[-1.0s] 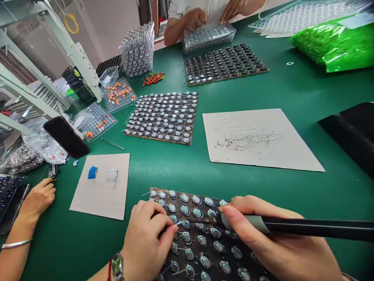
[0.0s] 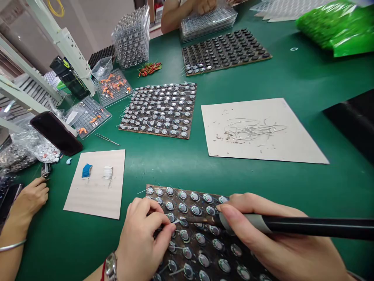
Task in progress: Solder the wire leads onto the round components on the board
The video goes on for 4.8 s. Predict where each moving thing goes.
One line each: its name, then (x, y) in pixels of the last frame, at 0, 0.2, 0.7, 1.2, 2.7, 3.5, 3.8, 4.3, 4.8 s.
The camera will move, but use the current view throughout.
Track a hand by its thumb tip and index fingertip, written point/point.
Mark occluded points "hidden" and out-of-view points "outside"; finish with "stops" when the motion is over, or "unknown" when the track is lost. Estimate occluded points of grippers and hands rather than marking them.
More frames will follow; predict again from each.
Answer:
black soldering iron with grey grip: (270, 225) (271, 225) (289, 200) (273, 201) (285, 189) (276, 182) (275, 182) (285, 184) (327, 189)
bunch of thin white wire leads: (175, 222) (175, 222) (169, 211) (175, 206) (166, 198) (175, 192) (175, 193) (175, 192) (183, 194)
left hand: (167, 221)/(169, 229) (168, 220)/(170, 228) (163, 210)/(164, 218) (169, 208)/(169, 214) (163, 200)/(162, 207) (172, 193)/(168, 198) (171, 194)/(169, 199) (171, 192)/(169, 198) (176, 193)/(173, 200)
right hand: (222, 205)/(234, 233) (219, 203)/(228, 226) (230, 185)/(237, 205) (223, 187)/(232, 210) (234, 174)/(237, 194) (223, 169)/(230, 193) (222, 168)/(229, 192) (230, 171)/(235, 190) (259, 170)/(259, 193)

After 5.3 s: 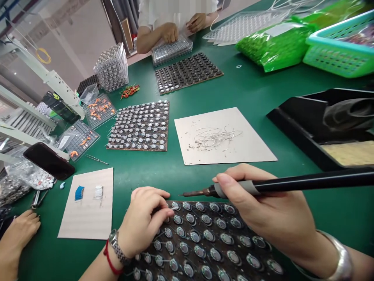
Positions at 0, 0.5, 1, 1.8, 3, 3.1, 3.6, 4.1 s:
black soldering iron with grey grip: (262, 187) (247, 189) (246, 189) (244, 190) (283, 219) (271, 216) (277, 213) (264, 211)
bunch of thin white wire leads: (172, 208) (171, 205) (171, 205) (171, 206) (171, 223) (171, 221) (184, 240) (171, 219)
left hand: (170, 210)/(170, 215) (167, 206)/(164, 212) (168, 207)/(164, 212) (168, 207)/(164, 212) (170, 222)/(166, 225) (167, 218)/(163, 223) (187, 235)/(180, 238) (168, 216)/(164, 221)
right hand: (216, 175)/(221, 193) (202, 180)/(210, 200) (202, 180)/(209, 201) (203, 181)/(209, 202) (229, 199)/(231, 217) (220, 199)/(225, 217) (228, 194)/(231, 213) (217, 196)/(223, 215)

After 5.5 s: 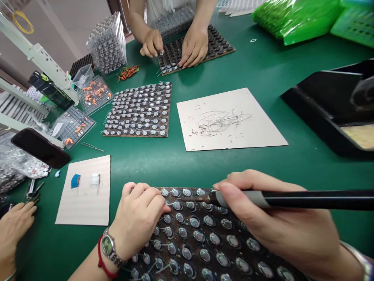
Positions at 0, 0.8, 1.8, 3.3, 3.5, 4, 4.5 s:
black soldering iron with grey grip: (270, 199) (273, 221) (264, 219) (288, 248) (284, 246) (281, 247) (328, 267)
bunch of thin white wire leads: (170, 205) (172, 216) (172, 218) (177, 232) stops
left hand: (169, 201)/(163, 207) (170, 215)/(165, 221) (169, 216)/(167, 224) (172, 227)/(172, 234) (172, 227)/(172, 234) (172, 228)/(172, 235) (175, 228)/(173, 233)
right hand: (217, 184)/(221, 201) (215, 199)/(222, 217) (212, 199)/(220, 220) (226, 216)/(232, 239) (224, 218)/(230, 238) (223, 218)/(228, 239) (252, 230)/(250, 242)

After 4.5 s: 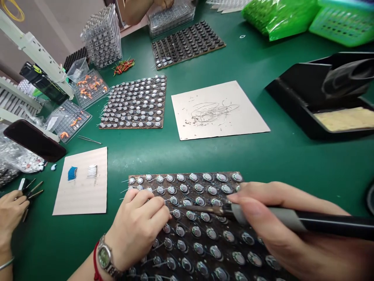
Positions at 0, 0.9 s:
black soldering iron with grey grip: (295, 221) (278, 253)
bunch of thin white wire leads: (171, 212) (174, 234)
left hand: (170, 210)/(168, 215) (172, 234)/(170, 236)
right hand: (236, 200)/(235, 211) (218, 224)/(220, 237)

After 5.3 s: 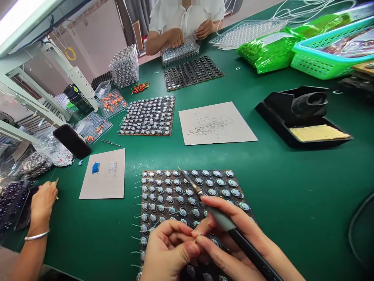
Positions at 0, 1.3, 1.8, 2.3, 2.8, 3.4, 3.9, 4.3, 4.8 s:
black soldering iron with grey grip: (235, 233) (233, 226) (265, 204) (258, 209) (249, 210) (250, 213) (246, 214) (244, 213) (250, 215)
bunch of thin white wire leads: (195, 239) (194, 234) (179, 223) stops
left hand: (198, 243)/(191, 235) (191, 234)/(193, 240) (173, 222)/(173, 230) (171, 222)/(174, 230) (169, 224)/(175, 230) stops
right hand: (203, 228)/(199, 200) (205, 223)/(208, 194) (238, 202)/(221, 193) (224, 202)/(220, 204) (216, 200)/(216, 210) (215, 203)/(213, 211) (211, 204)/(213, 216) (210, 204)/(213, 215) (219, 206)/(217, 214)

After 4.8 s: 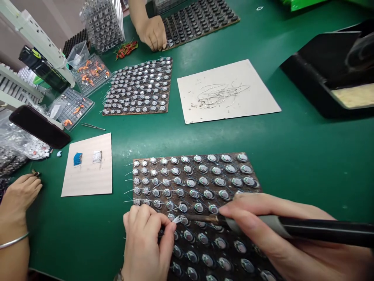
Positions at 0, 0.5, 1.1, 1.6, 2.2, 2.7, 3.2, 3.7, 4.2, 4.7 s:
black soldering iron with grey grip: (283, 228) (334, 263) (307, 259) (304, 255) (297, 251) (291, 249) (343, 271) outside outside outside
bunch of thin white wire leads: (175, 221) (173, 230) (179, 231) (179, 234) (179, 235) (179, 234) (180, 235) (183, 253) stops
left hand: (164, 222)/(171, 231) (164, 229)/(167, 240) (169, 231)/(171, 241) (169, 232)/(172, 243) (170, 233)/(172, 243) (170, 233)/(172, 244) (170, 234)/(171, 244) (172, 251)/(173, 262) stops
right hand: (233, 213)/(228, 221) (250, 229)/(251, 233) (239, 224)/(250, 254) (238, 222)/(245, 247) (232, 220)/(244, 246) (232, 223)/(246, 252) (259, 232)/(259, 250) (258, 273)/outside (246, 261)/outside (245, 258)/outside

